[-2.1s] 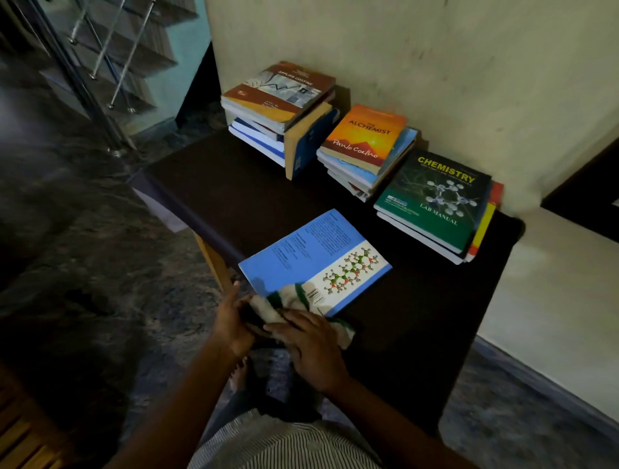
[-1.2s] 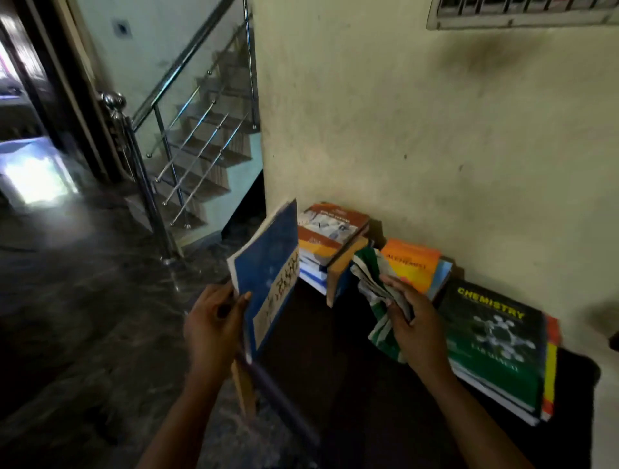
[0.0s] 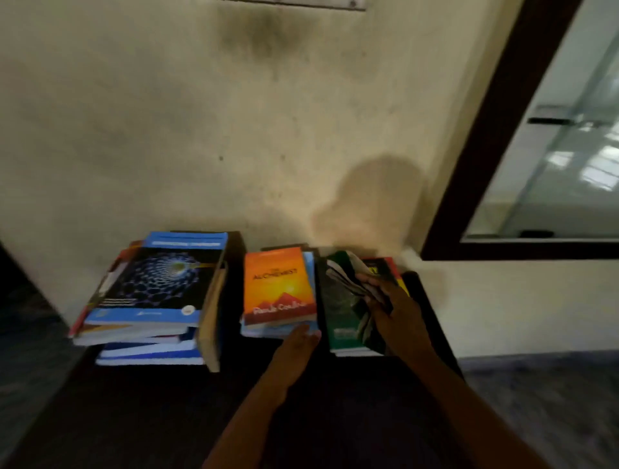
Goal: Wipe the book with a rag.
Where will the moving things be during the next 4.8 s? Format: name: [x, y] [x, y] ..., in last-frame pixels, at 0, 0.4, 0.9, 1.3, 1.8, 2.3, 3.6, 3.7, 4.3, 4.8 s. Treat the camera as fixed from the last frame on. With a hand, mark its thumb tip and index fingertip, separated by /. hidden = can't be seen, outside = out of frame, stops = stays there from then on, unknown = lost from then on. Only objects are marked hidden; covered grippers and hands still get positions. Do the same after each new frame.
green and white striped rag: [356, 288] [403, 316] [405, 342] [344, 404] [320, 436] [361, 394] [381, 454] [364, 449] [279, 467] [319, 401]
green Chemistry lab manual: [346, 308] [358, 303] [361, 371] outside outside outside outside outside outside outside
left hand: [324, 328]/[316, 323] [350, 343]/[325, 325] [338, 433]/[336, 410] outside outside outside outside outside outside outside
right hand: [370, 299]/[362, 278] [413, 329]/[405, 307] [420, 356]/[404, 336] [359, 412]/[338, 398] outside [370, 412]/[348, 393] [392, 458]/[378, 448] [377, 456]/[358, 442] outside/[259, 468] [330, 420]/[311, 393]

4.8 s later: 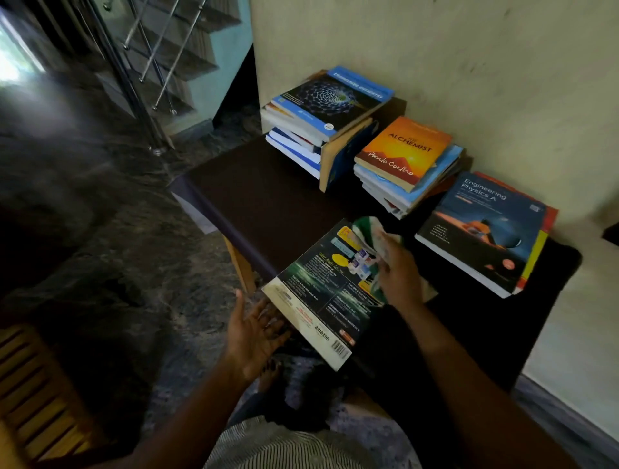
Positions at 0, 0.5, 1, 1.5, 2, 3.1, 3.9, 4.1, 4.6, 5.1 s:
green and white striped rag: [375, 247] [322, 330] [360, 188] [385, 89] [419, 117] [473, 254] [344, 303] [353, 300] [387, 331] [462, 285]
green Chemistry lab manual: [331, 292] [338, 285] [259, 191] [305, 79] [333, 94] stops
dark blue Engineering Physics book: [484, 229] [484, 229] [484, 229] [484, 229] [484, 229] [417, 298] [390, 317] [390, 317] [391, 321] [419, 289]
left hand: [243, 290]/[280, 296] [289, 294]/[294, 298] [212, 202]/[212, 191] [296, 103]/[313, 94] [357, 141]/[367, 127] [363, 291]/[366, 287] [302, 296]/[331, 315] [306, 300]/[330, 315] [324, 308]/[329, 313] [375, 299]/[366, 301]
right hand: [374, 264]/[374, 237] [321, 350]/[304, 331] [374, 201]/[362, 168] [395, 101]/[388, 67] [431, 137]/[426, 106] [477, 279]/[479, 245] [330, 331]/[321, 308] [365, 317]/[355, 295] [373, 362]/[366, 336] [464, 308]/[464, 282]

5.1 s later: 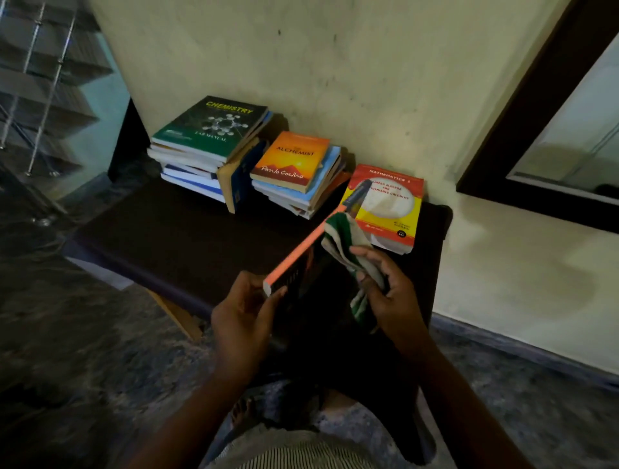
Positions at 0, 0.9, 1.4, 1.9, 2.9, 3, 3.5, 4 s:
green and white striped rag: [350, 253] [315, 241] [244, 295] [315, 286] [259, 120] [251, 95] [264, 132] [332, 165]
dark blue Engineering Physics book: [314, 266] [294, 289] [294, 289] [294, 289] [173, 142] [157, 83] [208, 124] [212, 129]
left hand: [283, 287]/[272, 291] [241, 322]/[256, 324] [220, 319]/[252, 330] [217, 321]/[252, 331] [124, 151]/[115, 139] [117, 110]/[109, 89] [205, 156]/[217, 134] [292, 192]/[297, 180]
right hand: [358, 271]/[350, 250] [320, 253]/[316, 234] [248, 319]/[229, 299] [305, 319]/[294, 292] [267, 126]/[256, 93] [261, 111]/[249, 74] [270, 136]/[263, 111] [336, 183]/[341, 160]

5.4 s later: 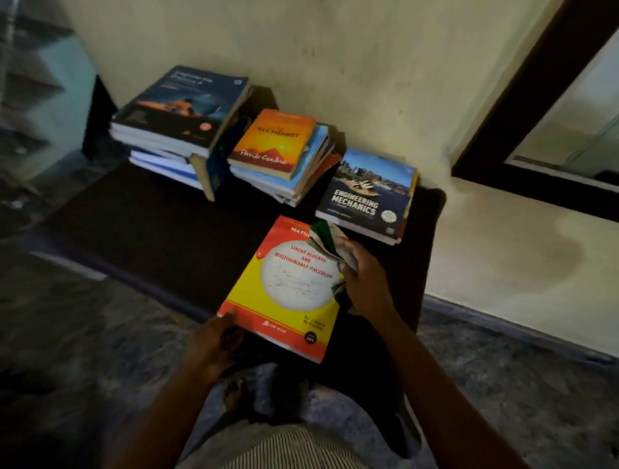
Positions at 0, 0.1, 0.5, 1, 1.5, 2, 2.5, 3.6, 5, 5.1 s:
green and white striped rag: [333, 250] [320, 252] [294, 227] [268, 292] [305, 292] [325, 270] [317, 261] [265, 272] [305, 208] [295, 192]
red and yellow Mathematics book: [290, 286] [282, 293] [281, 297] [281, 297] [282, 297] [275, 269] [269, 289] [280, 291] [201, 224] [167, 193]
left hand: [234, 315]/[236, 318] [226, 321]/[230, 325] [202, 318]/[232, 323] [202, 321]/[230, 325] [223, 329]/[233, 330] [239, 267]/[225, 275] [256, 350]/[268, 331] [220, 335]/[247, 339] [156, 233]/[144, 223] [120, 199]/[102, 181]
right hand: [341, 264]/[338, 243] [325, 260]/[321, 241] [293, 249]/[281, 226] [278, 303]/[255, 285] [307, 326]/[292, 299] [337, 279]/[326, 252] [328, 275]/[313, 242] [281, 285]/[260, 267] [313, 216]/[297, 186] [299, 193]/[282, 164]

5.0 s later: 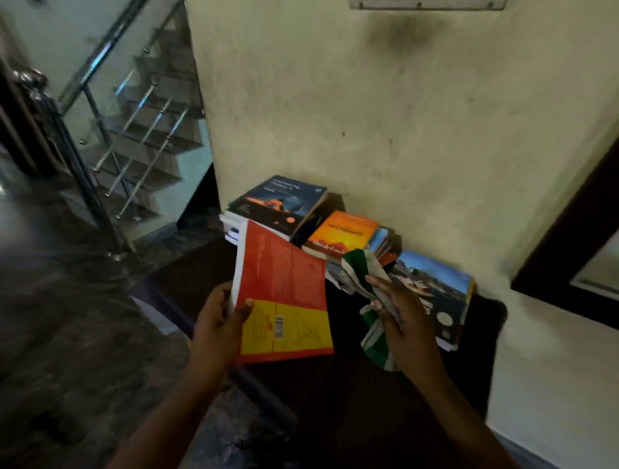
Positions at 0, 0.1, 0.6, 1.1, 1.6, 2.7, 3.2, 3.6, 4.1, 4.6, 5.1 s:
green and white striped rag: [369, 295] [363, 280] [343, 205] [336, 212] [426, 270] [374, 329] [352, 321] [313, 388] [384, 350] [362, 388] [415, 353]
red and yellow Mathematics book: [282, 295] [265, 265] [276, 192] [274, 186] [282, 199] stops
Engineering Mechanics book: [435, 295] [435, 295] [435, 295] [435, 295] [435, 295] [345, 370] [345, 376] [345, 376] [347, 373] [351, 369] [338, 344]
left hand: [253, 296]/[249, 286] [240, 266]/[232, 253] [259, 203]/[282, 194] [278, 231]/[293, 208] [381, 300]/[380, 305] [283, 374]/[295, 384] [277, 378]/[292, 388] [266, 373]/[296, 385] [281, 378]/[295, 386] [311, 361]/[306, 358] [325, 385]/[339, 368]
right hand: [376, 303]/[365, 276] [366, 282]/[355, 257] [352, 213]/[348, 190] [343, 218]/[339, 198] [431, 277]/[429, 256] [384, 340]/[373, 321] [343, 337]/[339, 312] [290, 424]/[283, 393] [372, 376]/[366, 353] [374, 399]/[355, 382] [425, 374]/[417, 345]

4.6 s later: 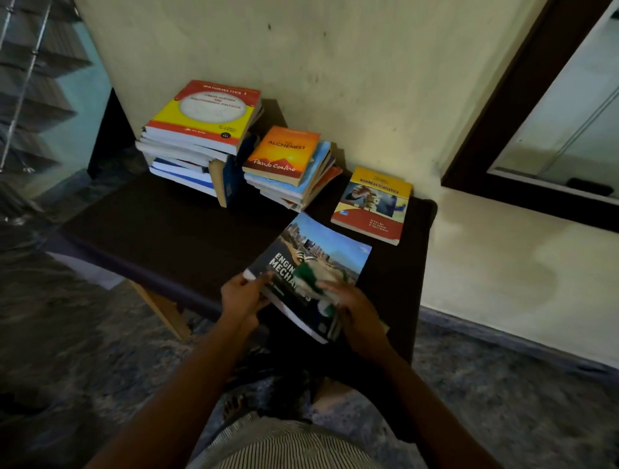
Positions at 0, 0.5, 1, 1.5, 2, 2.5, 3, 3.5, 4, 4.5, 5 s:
green and white striped rag: [321, 285] [365, 247] [324, 241] [286, 243] [336, 237] [286, 301] [313, 226] [300, 152] [273, 88] [272, 107] [387, 169]
Engineering Mechanics book: [309, 276] [294, 254] [291, 274] [291, 274] [291, 274] [291, 274] [282, 261] [208, 175] [193, 73] [202, 99] [213, 109]
left hand: [271, 275]/[266, 273] [287, 290]/[297, 273] [232, 328]/[233, 297] [208, 346]/[213, 338] [257, 312]/[271, 321] [248, 310]/[274, 325] [262, 261]/[269, 264] [174, 181]/[170, 165] [162, 89]/[183, 60] [208, 127]/[218, 92] [350, 194]/[359, 178]
right hand: [332, 291]/[314, 282] [374, 263]/[367, 239] [340, 252]/[325, 231] [278, 270]/[264, 249] [344, 253]/[335, 232] [281, 331]/[266, 311] [325, 237]/[309, 212] [311, 159]/[293, 129] [285, 99]/[266, 66] [284, 114]/[269, 89] [398, 184]/[394, 156]

